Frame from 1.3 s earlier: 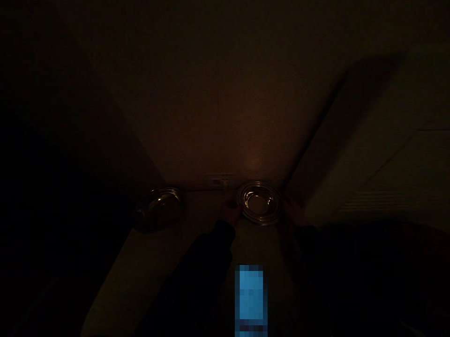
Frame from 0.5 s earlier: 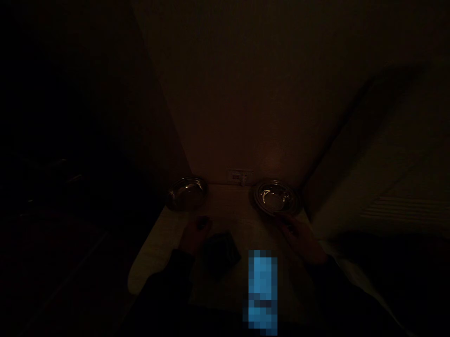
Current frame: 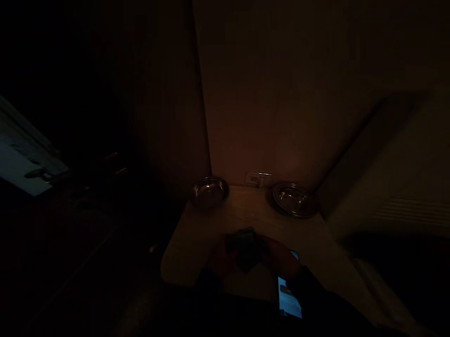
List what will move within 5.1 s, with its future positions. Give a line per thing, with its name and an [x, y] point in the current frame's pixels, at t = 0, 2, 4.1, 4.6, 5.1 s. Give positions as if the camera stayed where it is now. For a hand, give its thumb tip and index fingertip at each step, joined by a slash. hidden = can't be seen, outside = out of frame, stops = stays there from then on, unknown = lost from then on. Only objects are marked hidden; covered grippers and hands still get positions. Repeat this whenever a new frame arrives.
round stainless steel dish: [210, 192] [207, 193] [204, 189] [202, 190] [219, 195]
left hand: [238, 249]/[236, 237] [201, 196]/[202, 195] unknown
right hand: [260, 249]/[251, 235] [213, 206]/[209, 206] [210, 198]/[204, 196] [215, 201]/[211, 202] [236, 217]/[230, 218]

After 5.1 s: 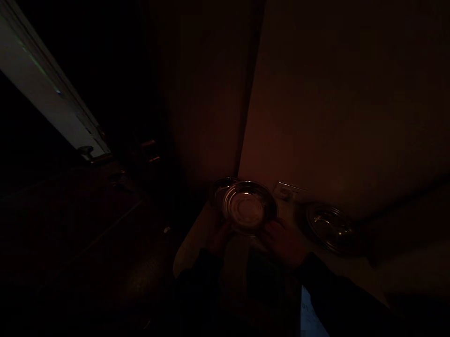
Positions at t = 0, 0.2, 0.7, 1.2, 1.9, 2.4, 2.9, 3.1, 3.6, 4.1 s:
round stainless steel dish: [248, 206] [257, 212] [284, 226] [289, 228] stops
dark green cleaning cloth: [266, 276] [266, 276] [266, 276] [266, 276] [267, 279] [270, 266] [280, 258] [280, 263] [280, 259] [273, 250]
left hand: [233, 214]/[226, 204] [239, 219]/[234, 211] [263, 228]/[260, 223] [263, 230]/[261, 228] [260, 260]/[257, 259] [261, 244]/[259, 241] [270, 242]/[266, 234] [267, 248]/[262, 238] [267, 234]/[267, 227] [262, 235]/[257, 229]
right hand: [263, 236]/[255, 233] [282, 238]/[277, 228] [306, 242]/[299, 231] [307, 243]/[299, 232] [308, 254]/[298, 247] [293, 263]/[281, 246] [310, 245]/[301, 237] [310, 253]/[301, 236] [297, 251]/[290, 247] [301, 245]/[296, 227]

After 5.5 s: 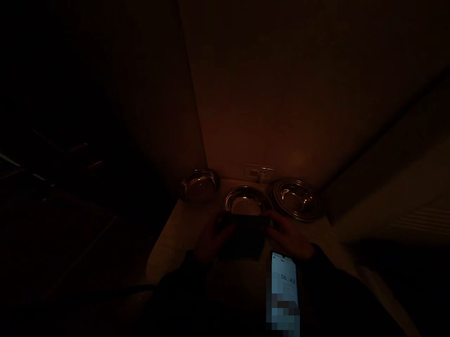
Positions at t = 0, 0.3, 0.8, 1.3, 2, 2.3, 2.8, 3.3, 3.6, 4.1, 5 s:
round stainless steel dish: [248, 207] [248, 207] [248, 207] [246, 208] [245, 209] [246, 209] [246, 211] [247, 212] stops
dark green cleaning cloth: [243, 236] [247, 243] [259, 221] [266, 190] [244, 212] [244, 212] [243, 211] [243, 215] [247, 221] [243, 221] [243, 217]
left hand: [234, 224]/[231, 217] [242, 233]/[241, 224] [220, 213]/[220, 216] [226, 202]/[227, 202] [223, 202]/[226, 199] [225, 198]/[229, 194] [224, 200]/[228, 195] stops
right hand: [259, 227]/[256, 224] [254, 235]/[248, 228] [262, 216]/[257, 210] [269, 197]/[264, 182] [237, 214]/[235, 205] [239, 219]/[235, 208] [237, 216]/[233, 209] [237, 223]/[230, 222] [244, 230]/[235, 231] [239, 221]/[231, 220] [235, 219]/[231, 213]

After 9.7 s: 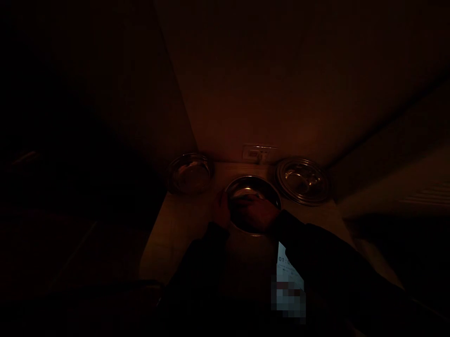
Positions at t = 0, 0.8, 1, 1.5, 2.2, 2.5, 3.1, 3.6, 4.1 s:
dark green cleaning cloth: [245, 213] [243, 212] [243, 208] [248, 204] [248, 206] [250, 199] [250, 199] [248, 214] [248, 213]
right hand: [243, 217]/[234, 214] [242, 217]/[234, 214] [240, 210]/[234, 207] [240, 206]/[235, 202] [240, 206]/[236, 203] [242, 200]/[240, 197] [244, 203]/[241, 200] [249, 216]/[242, 214] [249, 215]/[241, 212]

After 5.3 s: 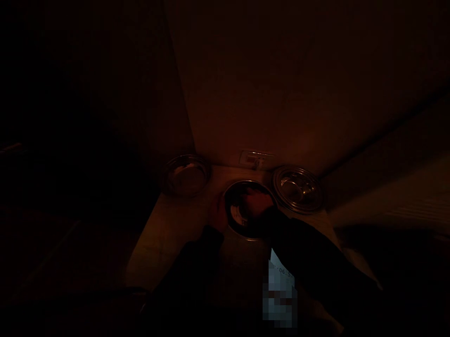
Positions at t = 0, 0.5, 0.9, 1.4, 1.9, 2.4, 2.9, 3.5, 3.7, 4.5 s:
dark green cleaning cloth: [248, 202] [241, 217] [244, 203] [242, 215] [244, 201] [241, 222] [240, 224] [239, 225] [237, 225] [237, 218]
right hand: [243, 203]/[241, 201] [242, 216]/[236, 215] [238, 208]/[234, 204] [236, 212]/[230, 209] [237, 206]/[233, 202] [246, 227]/[237, 227] [248, 230]/[236, 231] [241, 231]/[232, 227] [238, 230]/[229, 225] [237, 218]/[229, 211]

